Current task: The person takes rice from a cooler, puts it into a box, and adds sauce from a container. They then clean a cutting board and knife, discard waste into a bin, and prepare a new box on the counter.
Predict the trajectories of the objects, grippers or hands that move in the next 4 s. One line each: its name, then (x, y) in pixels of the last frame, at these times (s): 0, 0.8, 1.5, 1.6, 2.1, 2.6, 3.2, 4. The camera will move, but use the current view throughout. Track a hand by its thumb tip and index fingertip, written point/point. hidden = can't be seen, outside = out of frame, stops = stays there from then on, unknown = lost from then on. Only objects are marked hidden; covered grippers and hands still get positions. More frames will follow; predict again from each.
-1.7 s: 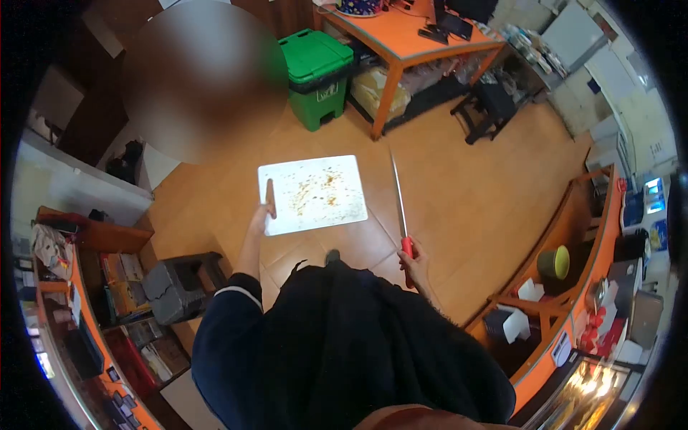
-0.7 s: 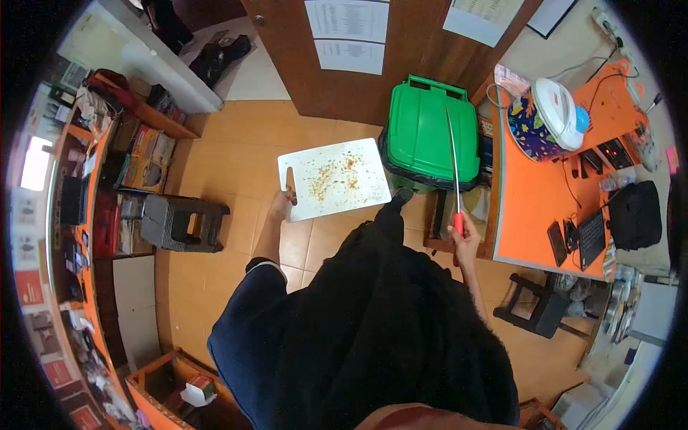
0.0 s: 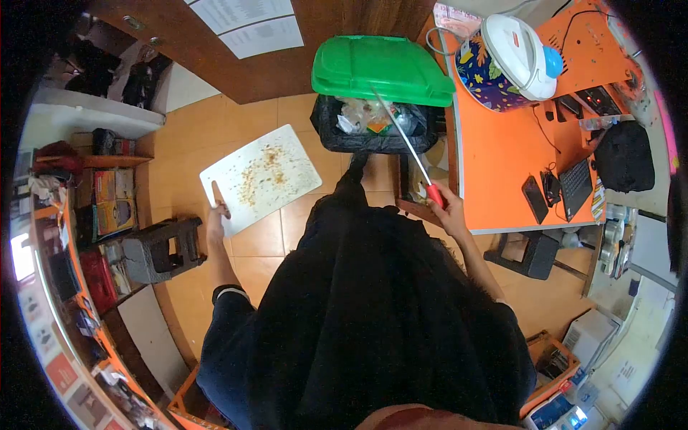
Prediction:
white cutting board: (261, 178) (347, 134) (352, 130) (350, 130) (334, 134) stops
red-handled knife: (413, 154) (388, 129) (352, 138) (377, 135) (411, 135) (397, 169) (382, 147) (395, 149)
left hand: (225, 212)/(221, 204) (324, 140)/(319, 132) (332, 137)/(325, 126) (334, 139)/(326, 125) (311, 149)/(296, 132) (309, 147)/(300, 139) (311, 131)/(304, 129) (316, 139)/(299, 131)
right hand: (430, 200)/(432, 182) (400, 155)/(404, 147) (372, 163)/(375, 157) (387, 155)/(391, 152) (410, 154)/(415, 151) (414, 185)/(408, 195) (401, 188)/(400, 172) (407, 166)/(411, 158)

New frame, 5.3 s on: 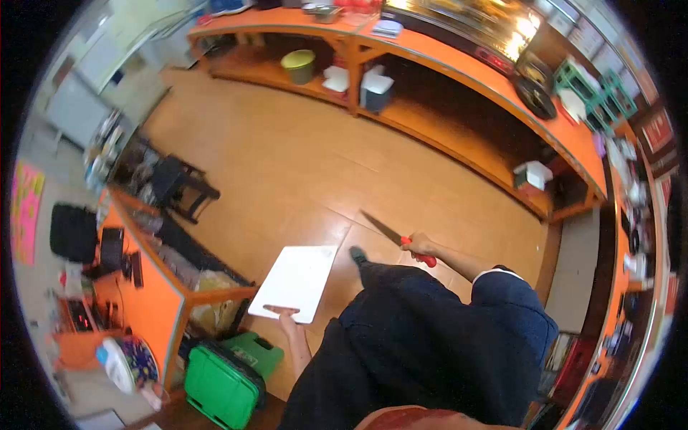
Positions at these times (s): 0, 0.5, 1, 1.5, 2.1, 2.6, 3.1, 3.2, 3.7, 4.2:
white cutting board: (295, 283) (418, 146) (475, 76) (479, 71) stops
red-handled knife: (396, 238) (475, 208) (508, 143) (489, 82) (474, 69) stops
small red carton: hidden hidden (325, 4) (325, 4) (325, 4) (325, 4) (323, 5) (325, 5) outside outside
left hand: (293, 311)/(276, 302) (399, 153)/(393, 139) (460, 67)/(458, 62) (460, 56)/(452, 51) (373, 55)/(369, 56) (296, 15)/(301, 17) (252, 29)/(253, 31) (249, 29)/(251, 31) (274, 10)/(273, 12) (275, 21)/(277, 20)
right hand: (401, 248)/(408, 251) (479, 216)/(479, 224) (509, 148)/(509, 152) (489, 76)/(483, 78) (422, 53)/(423, 58) (318, 13)/(317, 13) outside outside outside outside

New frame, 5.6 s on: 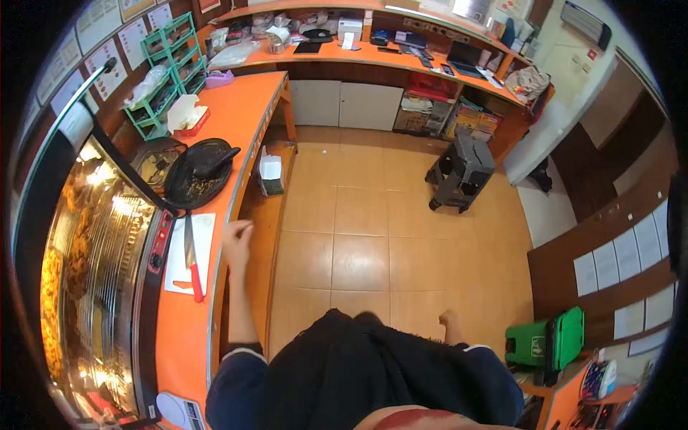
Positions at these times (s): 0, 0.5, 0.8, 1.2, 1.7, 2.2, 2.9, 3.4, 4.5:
small white sticker label: hidden hidden hidden hidden hidden (346, 33) (345, 34) (341, 32) (222, 81)
left hand: (250, 226)/(249, 223) (325, 130)/(323, 125) (296, 112)/(293, 110) (312, 62)/(311, 62) (343, 38)/(339, 37) (344, 40)/(344, 38) (346, 40)/(345, 38) (335, 29)/(336, 31) (232, 90)/(229, 95)
right hand: (440, 316)/(442, 317) (428, 196)/(429, 199) (361, 86)/(363, 87) (351, 46)/(354, 47) (351, 36)/(354, 36) (346, 34)/(346, 32) (345, 33)/(346, 33) (344, 28)/(345, 28) (224, 78)/(220, 78)

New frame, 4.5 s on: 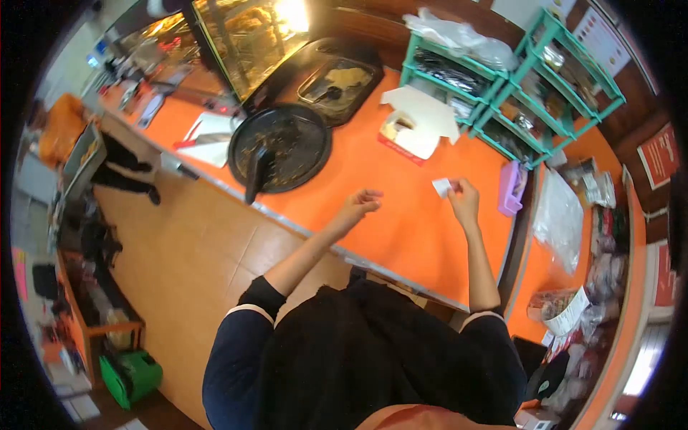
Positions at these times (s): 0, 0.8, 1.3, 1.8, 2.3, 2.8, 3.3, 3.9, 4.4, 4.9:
small white sticker label: (442, 187) (438, 82) (422, 94) hidden hidden hidden hidden hidden hidden hidden
white strip of label backing paper: hidden hidden hidden outside outside outside outside outside outside (405, 403)
white paper napkin: hidden hidden hidden hidden hidden hidden (584, 376) (508, 340) (448, 362) (350, 422)
left hand: (379, 206)/(381, 201) (415, 97)/(417, 92) (417, 102)/(417, 98) (418, 99)/(418, 96) (425, 122)/(418, 108) (548, 196)/(541, 193) (560, 269)/(558, 268) (513, 341)/(513, 337) (454, 363)/(458, 353) (359, 419)/(367, 416)
right hand: (451, 191)/(452, 183) (439, 89)/(436, 80) (429, 99)/(426, 88) (439, 111)/(440, 102) (611, 264)/(612, 264) (582, 368)/(584, 372) (583, 379)/(580, 382) (514, 407)/(515, 412) outside (374, 421)/(385, 421)

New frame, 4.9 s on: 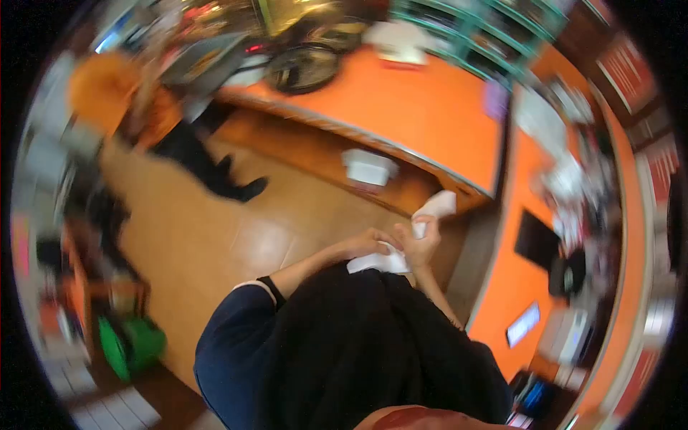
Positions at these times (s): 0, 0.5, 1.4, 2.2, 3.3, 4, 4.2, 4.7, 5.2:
white strip of label backing paper: (433, 210) (189, 274) (112, 307) hidden hidden hidden hidden hidden hidden
white paper napkin: (376, 261) (199, 299) (111, 343) (110, 358) (88, 232) (109, 130) (121, 110) (131, 64) (149, 65)
left hand: (387, 253)/(395, 251) (188, 284)/(186, 279) (107, 343)/(109, 340) (109, 358)/(109, 358) (89, 230)/(92, 230) (109, 129)/(110, 129) (117, 109)/(120, 109) (129, 76)/(131, 77) (145, 62)/(148, 61)
right hand: (406, 221)/(418, 223) (185, 281)/(177, 276) (108, 314)/(109, 313) (112, 308)/(115, 306) (84, 232)/(89, 235) (106, 132)/(109, 132) (120, 111)/(122, 111) (132, 64)/(134, 63) (151, 63)/(153, 61)

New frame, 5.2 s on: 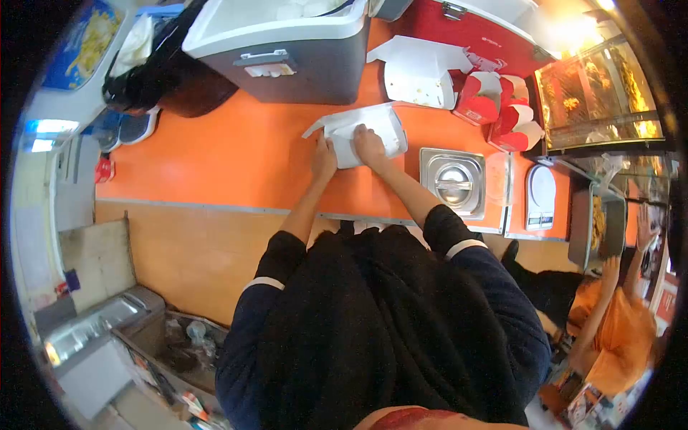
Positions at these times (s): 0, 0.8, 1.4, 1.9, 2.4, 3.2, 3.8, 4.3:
blue and orange takeaway box, white inside: (360, 135) (362, 138) (366, 147) (362, 155) (366, 146) (359, 126) (434, 70) (433, 62)
white paper napkin: (350, 145) (345, 139) (347, 150) (347, 157) (359, 168) (343, 137) (380, 105) (405, 84)
left hand: (330, 140)/(322, 131) (332, 138)/(327, 130) (325, 138)/(326, 133) (324, 140)/(321, 131) (312, 138)/(308, 123) (315, 122)/(307, 109) (413, 67)/(390, 46) (422, 55)/(406, 31)
right hand: (360, 140)/(361, 134) (341, 163)/(343, 159) (353, 161)/(357, 159) (362, 168)/(359, 167) (373, 155)/(373, 137) (355, 151)/(351, 140) (433, 71)/(431, 54) (404, 61)/(405, 44)

